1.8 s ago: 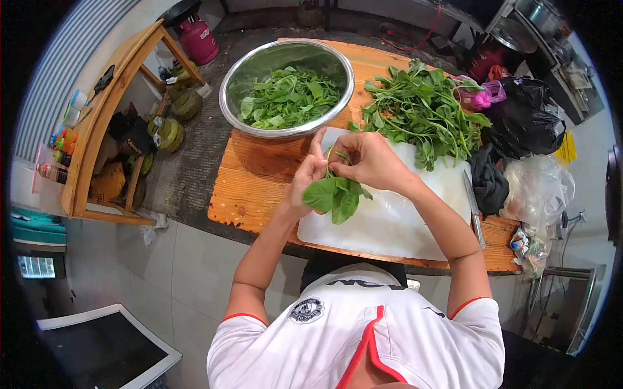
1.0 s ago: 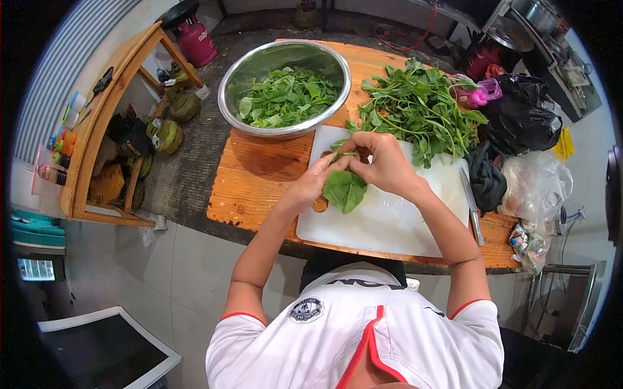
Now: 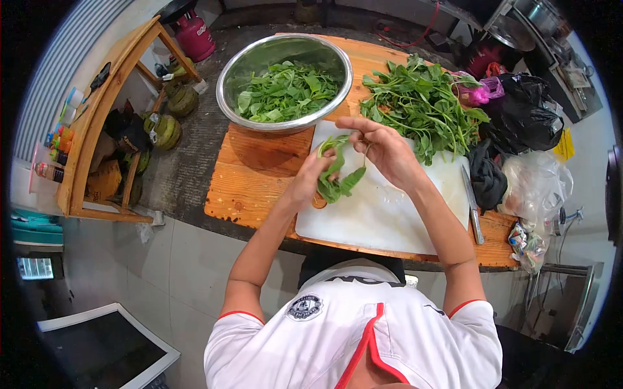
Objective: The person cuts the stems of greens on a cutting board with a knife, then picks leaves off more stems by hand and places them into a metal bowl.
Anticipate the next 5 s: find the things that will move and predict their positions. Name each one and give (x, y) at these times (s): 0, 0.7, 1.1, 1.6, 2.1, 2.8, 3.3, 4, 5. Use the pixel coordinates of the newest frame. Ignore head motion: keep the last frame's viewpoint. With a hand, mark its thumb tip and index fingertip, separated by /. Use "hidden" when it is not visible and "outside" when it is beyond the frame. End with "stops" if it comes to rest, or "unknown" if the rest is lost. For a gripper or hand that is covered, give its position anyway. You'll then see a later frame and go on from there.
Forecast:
small bunch of leafy greens: (334, 175) (339, 191) (332, 189) (326, 203) (310, 181) (277, 164) (275, 164) (279, 166) (280, 163)
thin leafy sprig: hidden hidden hidden hidden hidden (279, 73) (296, 73) (293, 174) hidden
left hand: (332, 159)/(340, 152) (343, 176)/(354, 165) (343, 172)/(349, 168) (343, 187)/(347, 166) (319, 179)/(319, 149) (270, 142)/(284, 153) (267, 140)/(277, 154) (277, 143)/(294, 146) (273, 143)/(284, 153)
right hand: (368, 138)/(341, 124) (345, 160)/(335, 122) (354, 169)/(340, 139) (350, 175)/(336, 168) (325, 164)/(316, 156) (283, 67)/(279, 64) (300, 56)/(305, 54) (295, 146)/(291, 144) (264, 89)/(251, 76)

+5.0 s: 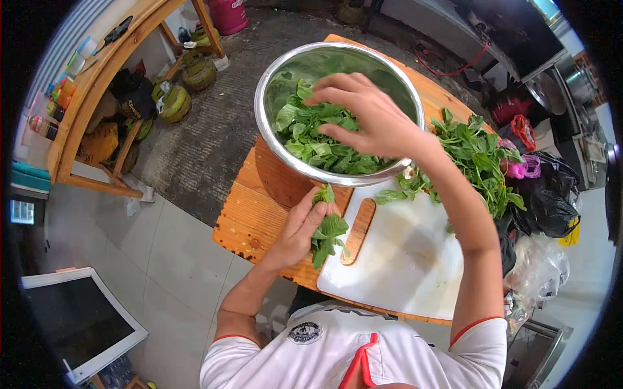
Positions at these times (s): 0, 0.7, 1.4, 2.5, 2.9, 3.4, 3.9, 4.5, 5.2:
green sprig with broad leaf: hidden (381, 112) (353, 66) (404, 106) (404, 106) (404, 106) (389, 111) (362, 79) (354, 223)
left hand: (325, 201)/(332, 211) (329, 212)/(340, 211) (322, 200)/(331, 206) (326, 198)/(332, 203) (327, 202)/(334, 211) (326, 203)/(337, 206) (325, 202)/(335, 207) (319, 199)/(330, 206) (325, 202)/(340, 189)
right hand: (327, 123)/(315, 100) (415, 103)/(407, 100) (379, 76)/(373, 63) (434, 199)/(433, 188) (440, 196)/(429, 177) (434, 194)/(429, 189) (393, 120)/(380, 112) (383, 45)/(376, 53) (333, 210)/(338, 205)

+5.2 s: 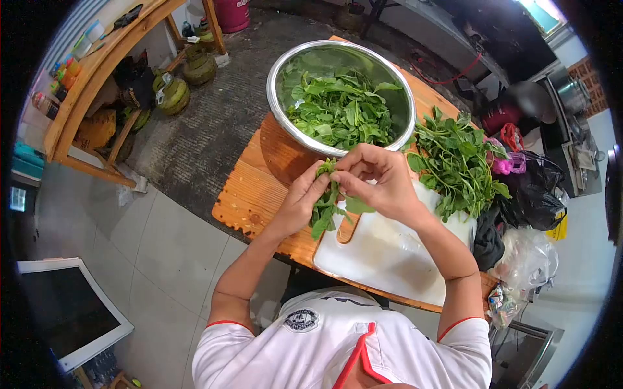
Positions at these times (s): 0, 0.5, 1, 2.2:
small bunch of leafy greens: (325, 199) (325, 200) (322, 201) (328, 184)
green sprig with broad leaf: (351, 199) (335, 211) (330, 212) (338, 183)
left hand: (327, 173)/(340, 165) (324, 175)/(334, 177) (316, 185)/(326, 181) (313, 170)/(327, 167)
right hand: (336, 177)/(340, 174) (352, 89)/(352, 81) (365, 81)/(373, 78) (377, 101)/(368, 90)

